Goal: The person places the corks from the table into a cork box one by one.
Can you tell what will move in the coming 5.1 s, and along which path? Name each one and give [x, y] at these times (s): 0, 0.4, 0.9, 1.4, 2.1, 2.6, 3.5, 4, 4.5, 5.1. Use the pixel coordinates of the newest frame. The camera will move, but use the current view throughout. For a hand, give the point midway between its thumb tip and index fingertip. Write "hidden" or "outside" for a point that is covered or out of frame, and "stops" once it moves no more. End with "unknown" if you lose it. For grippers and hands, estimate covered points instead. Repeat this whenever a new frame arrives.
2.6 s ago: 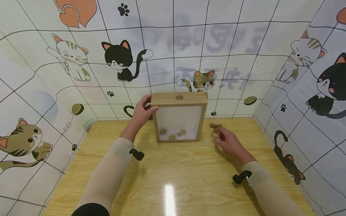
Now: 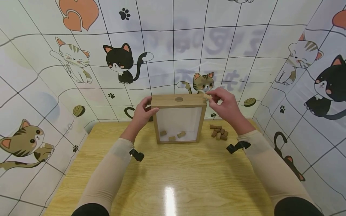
light tan cork: [208, 97] [201, 94] [193, 94] [185, 95] [180, 97] [179, 98] [191, 133] stops
right hand: [210, 97] [206, 95] [197, 93] [190, 93] [184, 94] [182, 95] [203, 95] [220, 104] [226, 116] [229, 131]

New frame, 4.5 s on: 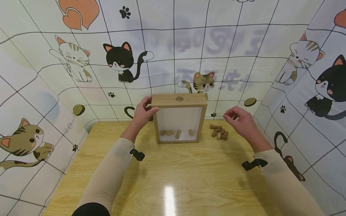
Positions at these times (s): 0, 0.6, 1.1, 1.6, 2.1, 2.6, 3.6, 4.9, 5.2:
brown cork: [224, 137] [224, 137] [224, 137] [224, 137] [225, 138] [226, 137] [225, 130] [216, 103] [209, 95]
right hand: [227, 116] [229, 131] [227, 137] [226, 137] [226, 139] [227, 138] [226, 130] [218, 102] [214, 94]

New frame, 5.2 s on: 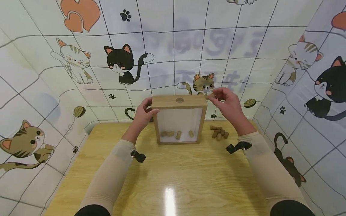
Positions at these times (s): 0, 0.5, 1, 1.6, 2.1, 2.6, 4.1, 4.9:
brown cork: [209, 96] [195, 93] [186, 95] [180, 99] hidden hidden hidden hidden
right hand: [213, 95] [198, 91] [187, 93] [181, 96] [182, 96] [203, 93] [229, 131] [227, 134]

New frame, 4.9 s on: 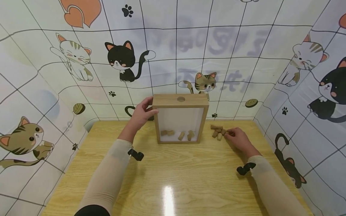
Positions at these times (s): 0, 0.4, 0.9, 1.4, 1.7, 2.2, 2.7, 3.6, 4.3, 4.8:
brown cork: [227, 134] [227, 134] [227, 135] [227, 129] [227, 123] [226, 111] [222, 101] [202, 92] [184, 95] [181, 98]
right hand: [228, 134] [228, 134] [228, 135] [229, 128] [228, 122] [227, 111] [223, 101] [202, 92] [184, 96] [182, 98]

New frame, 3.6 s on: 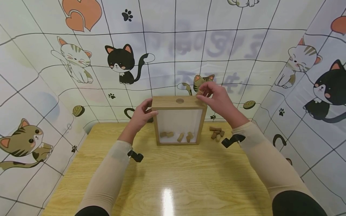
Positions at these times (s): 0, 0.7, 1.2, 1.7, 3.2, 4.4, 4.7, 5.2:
brown cork: [200, 94] [182, 96] [180, 99] hidden hidden hidden hidden hidden
right hand: [201, 94] [183, 97] [181, 99] [184, 98] [225, 118] [221, 135] [219, 136] [220, 138]

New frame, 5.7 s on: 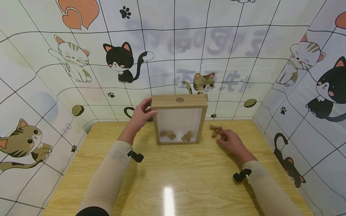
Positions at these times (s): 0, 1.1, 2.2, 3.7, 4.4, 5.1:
pale beige cork: [218, 137] [220, 133] [219, 123] [208, 94] [191, 94] [181, 97]
right hand: [220, 138] [221, 133] [221, 124] [213, 94] [193, 93] [185, 96]

